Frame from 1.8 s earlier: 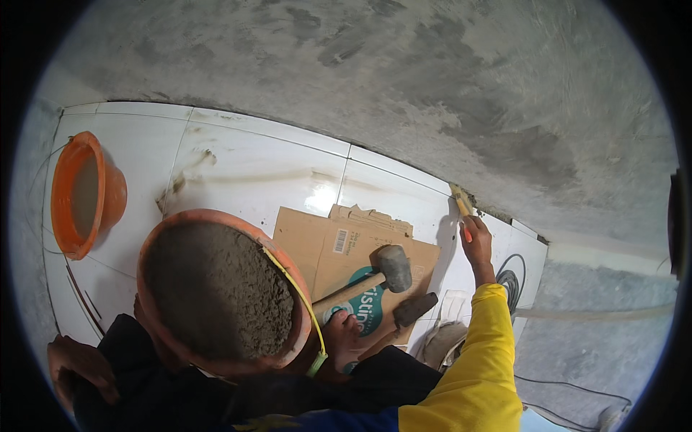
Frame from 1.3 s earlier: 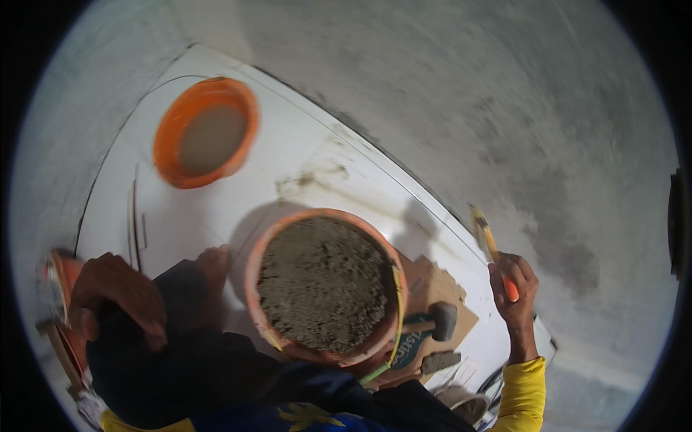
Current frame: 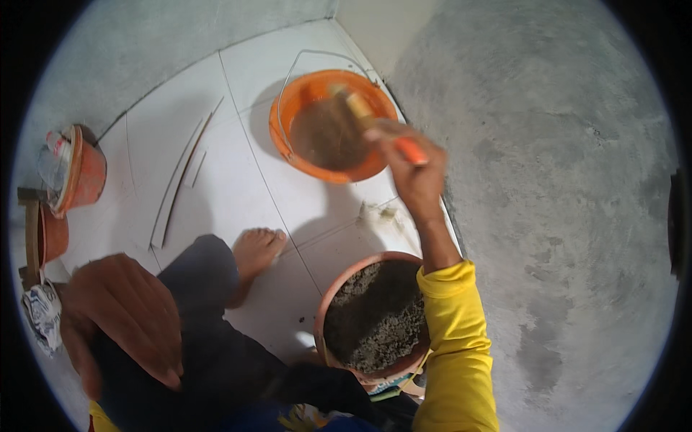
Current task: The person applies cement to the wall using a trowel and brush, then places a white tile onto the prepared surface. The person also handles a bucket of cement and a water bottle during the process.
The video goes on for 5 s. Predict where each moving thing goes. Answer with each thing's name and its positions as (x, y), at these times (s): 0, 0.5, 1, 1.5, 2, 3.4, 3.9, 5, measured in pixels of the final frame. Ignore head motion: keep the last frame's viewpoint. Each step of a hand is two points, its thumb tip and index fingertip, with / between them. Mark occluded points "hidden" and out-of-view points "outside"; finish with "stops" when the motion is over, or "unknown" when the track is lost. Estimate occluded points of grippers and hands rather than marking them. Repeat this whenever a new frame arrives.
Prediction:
paint brush with orange-tipped handle: (370, 121) (401, 209) (458, 271) (430, 202) (442, 215) (476, 269) (462, 231) (481, 363)
left hand: (105, 400)/(162, 375) (113, 408)/(166, 380) (125, 402)/(188, 372) (134, 406)/(219, 374) (136, 391)/(212, 359) (133, 371)/(229, 343) (133, 379)/(228, 356) (362, 343)/(349, 284)
right hand: (380, 136)/(383, 128) (427, 211)/(422, 209) (476, 277)/(472, 275) (451, 208)/(446, 207) (462, 223)/(456, 221) (485, 278)/(482, 275) (469, 239)/(466, 231) (474, 370)/(479, 367)

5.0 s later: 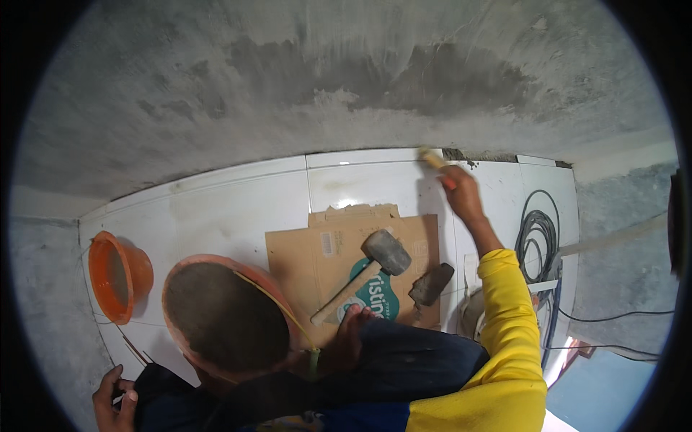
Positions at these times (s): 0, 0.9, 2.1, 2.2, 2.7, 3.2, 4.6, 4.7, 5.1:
paint brush with orange-tipped handle: (438, 166) (484, 192) (426, 175) (429, 175) (488, 176) (133, 263) (190, 294) stops
mortar bucket with yellow handle: (232, 319) (232, 319) (232, 319) (232, 319) (232, 319) (232, 319) (222, 316) (219, 315) (250, 339)
orange water bucket: (117, 278) (117, 278) (117, 278) (117, 278) (117, 278) (117, 278) (130, 295) (132, 296) (151, 298)
left hand: (130, 393)/(121, 370) (127, 377)/(124, 356) (136, 376)/(132, 355) (134, 372)/(131, 350) (141, 359)/(132, 335) (112, 348)/(111, 333) (87, 301)/(89, 309) (87, 302)/(89, 312) (107, 312)/(109, 327)
right hand: (443, 181)/(443, 172) (487, 213)/(491, 202) (432, 196)/(432, 184) (437, 194)/(437, 182) (481, 188)/(480, 179) (113, 247)/(119, 246) (225, 367)/(231, 377) (211, 363)/(218, 375) (237, 420)/outside

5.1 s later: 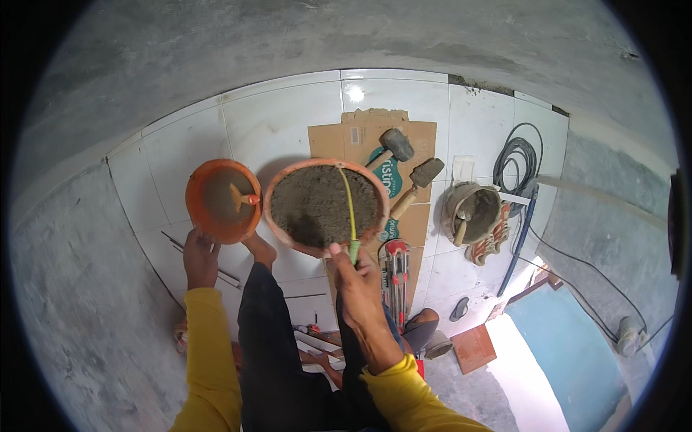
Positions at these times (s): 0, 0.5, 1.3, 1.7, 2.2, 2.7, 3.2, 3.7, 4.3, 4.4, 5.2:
mortar bucket with yellow handle: (325, 207) (438, 195) (468, 132) stops
orange water bucket: (224, 201) (243, 193) (251, 191) stops
pair of orange and white sneakers: (490, 238) (490, 238) (490, 238) (490, 238) (490, 238) (490, 238) (490, 238) (518, 231) (527, 273) (525, 278) (524, 268)
left hand: (196, 225)/(198, 236) (218, 215)/(221, 223) (208, 258)/(207, 254) (254, 290)/(248, 274) (352, 257)/(334, 247) (430, 273)/(416, 267) (445, 278)/(430, 268) (481, 271)/(460, 269) (526, 298)/(516, 291) (533, 298)/(524, 292) (531, 291)/(523, 278)
right hand: (338, 246)/(339, 258) (482, 216)/(475, 222) (469, 144)/(473, 141) (437, 221)/(439, 219) (443, 227)/(442, 226) (463, 211)/(459, 210) (480, 255)/(483, 252) (479, 250)/(481, 244) (494, 280)/(496, 276) (493, 284)/(495, 281) (515, 202)/(515, 194)

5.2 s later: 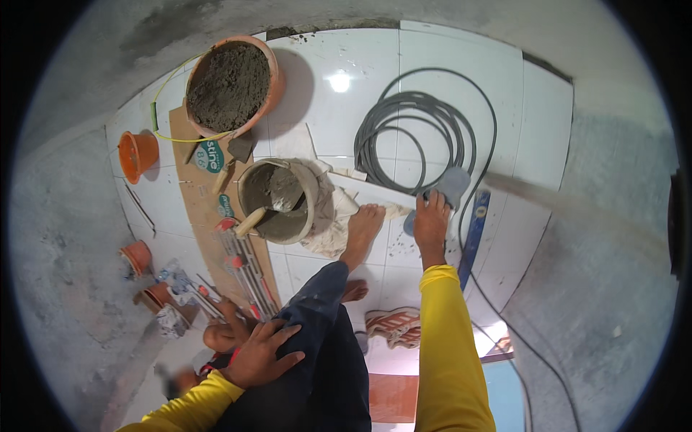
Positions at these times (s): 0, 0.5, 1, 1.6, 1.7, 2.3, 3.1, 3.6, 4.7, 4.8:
narrow white tile strip: (384, 194) (392, 188) (376, 84) (355, 69) (351, 68) (336, 34) (338, 28) (335, 29) stops
left hand: (302, 358)/(298, 326) (298, 347)/(292, 321) (341, 216)/(334, 201) (346, 78)/(352, 79) (346, 75)/(351, 75) (313, 38)/(317, 40) (298, 42)/(285, 38) (300, 46)/(286, 38) (306, 42)/(299, 41) (316, 41)/(318, 40)
right hand: (420, 209)/(423, 196) (439, 204)/(440, 199) (453, 100)/(455, 99) (413, 67)/(415, 65) (412, 66)/(414, 64) (408, 42)/(410, 38) (404, 29)/(406, 29) stops

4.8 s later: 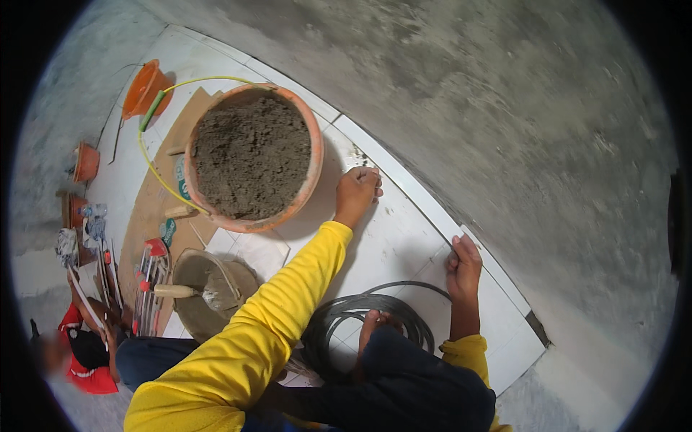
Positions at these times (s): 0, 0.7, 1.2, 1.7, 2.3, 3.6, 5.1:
narrow white tile strip: (402, 176) (389, 204) (366, 234) (373, 257) (406, 257) (403, 174) (404, 170)
left hand: (375, 174)/(377, 172) (375, 188)/(372, 188) (362, 237)/(363, 231) (373, 262)/(380, 250) (406, 259)/(414, 249) (366, 156)/(347, 134) (368, 150)/(346, 126)
right hand: (455, 238)/(457, 237) (420, 285)/(427, 280) (416, 265)/(411, 256) (450, 231)/(437, 222) (486, 262)/(476, 262) (462, 228)/(457, 228) (460, 230)/(458, 229)

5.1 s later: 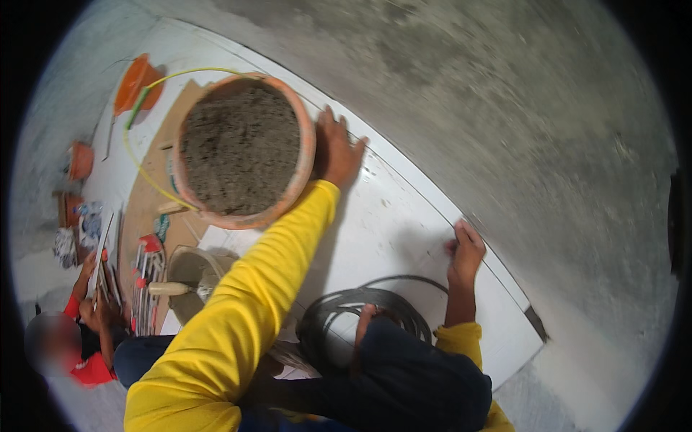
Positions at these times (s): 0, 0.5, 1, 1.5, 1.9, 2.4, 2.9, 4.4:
narrow white tile strip: (398, 160) (395, 164) (395, 162) (396, 162) (397, 162) (402, 169) (395, 164) (444, 207)
left hand: (360, 140)/(337, 115) (352, 133)/(334, 120) (341, 127)/(332, 107) (343, 128)/(333, 112) (350, 135)/(341, 118) (362, 153)/(357, 132) (360, 152)/(355, 132) (436, 225)/(444, 190)
right hand: (457, 223)/(455, 221) (455, 225)/(449, 225) (456, 228)/(449, 225) (459, 230)/(452, 225) (457, 224)/(452, 230) (455, 222)/(451, 224) (453, 222)/(448, 225) (460, 239)/(458, 237)

